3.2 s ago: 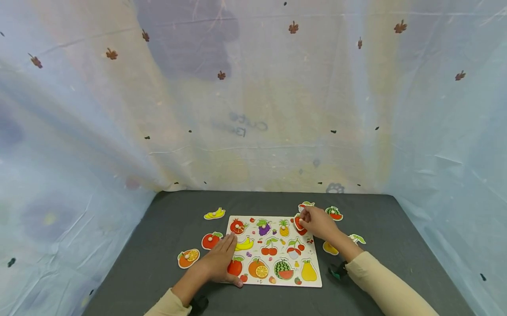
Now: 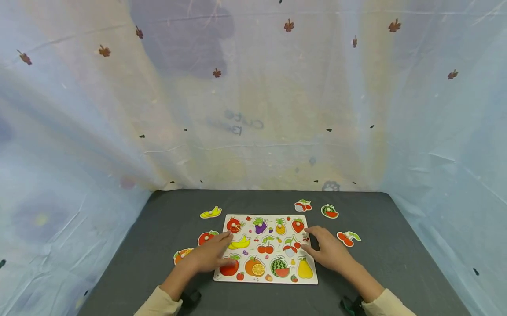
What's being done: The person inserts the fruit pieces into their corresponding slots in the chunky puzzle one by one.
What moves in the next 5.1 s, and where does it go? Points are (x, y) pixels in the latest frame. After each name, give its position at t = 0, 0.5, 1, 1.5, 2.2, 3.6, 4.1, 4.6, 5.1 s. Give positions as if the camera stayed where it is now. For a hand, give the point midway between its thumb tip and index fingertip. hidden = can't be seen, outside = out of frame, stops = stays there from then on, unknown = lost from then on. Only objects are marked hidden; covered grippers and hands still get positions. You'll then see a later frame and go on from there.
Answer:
banana puzzle piece: (212, 213) (212, 213) (212, 213) (212, 213) (213, 212) (212, 213) (215, 214) (220, 218) (228, 224)
left hand: (231, 251) (228, 240) (218, 223) (209, 215) (207, 215) (205, 215) (209, 216) (214, 220) (221, 226)
right hand: (301, 240) (298, 251) (298, 260) (299, 262) unknown

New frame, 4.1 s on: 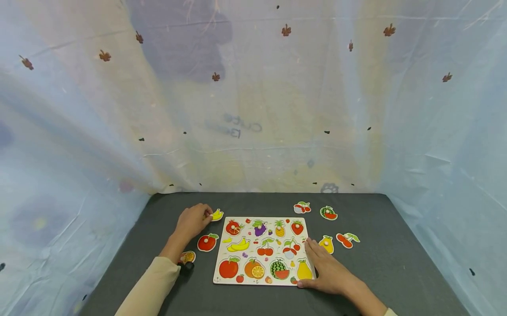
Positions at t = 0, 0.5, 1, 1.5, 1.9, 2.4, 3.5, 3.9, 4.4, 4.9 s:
banana puzzle piece: (215, 216) (220, 220) (227, 226) (232, 233) (238, 238) (240, 242) stops
left hand: (208, 219) (214, 222) (221, 228) (225, 235) (231, 240) (233, 244) (235, 247) stops

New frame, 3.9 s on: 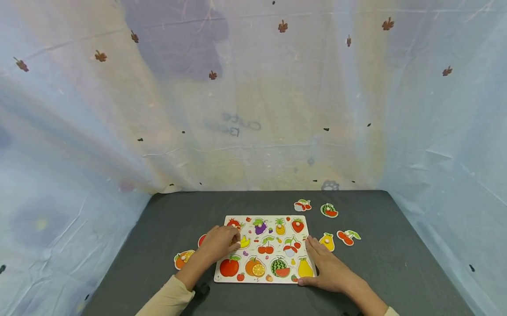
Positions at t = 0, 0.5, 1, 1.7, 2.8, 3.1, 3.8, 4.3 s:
left hand: (235, 246) (236, 246) (235, 247) (234, 250) (232, 263) stops

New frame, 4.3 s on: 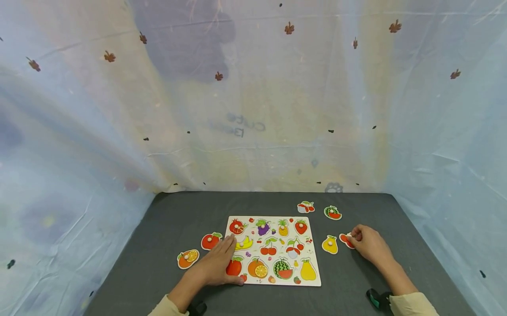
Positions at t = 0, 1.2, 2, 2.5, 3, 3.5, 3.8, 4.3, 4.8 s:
cherry puzzle piece: (348, 240) (326, 236) (305, 236) (293, 239) (283, 242) (275, 243) (272, 244) (269, 247) (268, 248)
right hand: (349, 240) (324, 237) (304, 236) (291, 238) (281, 241) (273, 242) (270, 244) (266, 247) (264, 248)

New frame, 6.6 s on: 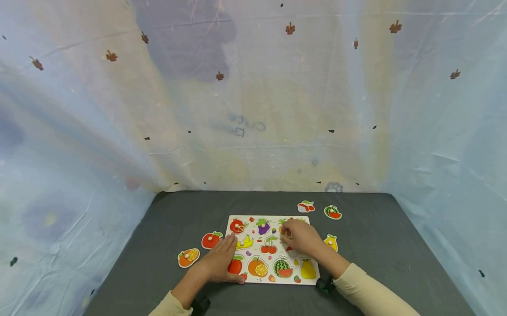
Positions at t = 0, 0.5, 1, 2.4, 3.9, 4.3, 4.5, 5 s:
red and white lychee puzzle piece: (306, 206) (306, 206) (306, 206) (305, 206) (305, 206) (303, 209) (302, 213) (299, 221)
right hand: (279, 239) (288, 224) (299, 215) (304, 207) (306, 207) (304, 211) (303, 214) (299, 221)

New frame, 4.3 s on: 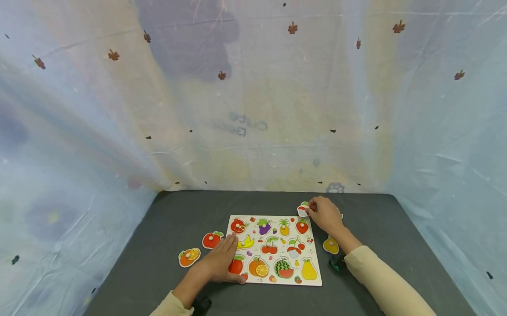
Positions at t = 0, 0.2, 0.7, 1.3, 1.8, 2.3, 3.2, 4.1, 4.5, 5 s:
red and white lychee puzzle piece: (304, 210) (303, 213) (300, 222) (298, 233) (297, 243) (296, 249) stops
right hand: (305, 211) (304, 214) (301, 222) (298, 233) (296, 241) (295, 247) (294, 248) (294, 250) (297, 252) (300, 255)

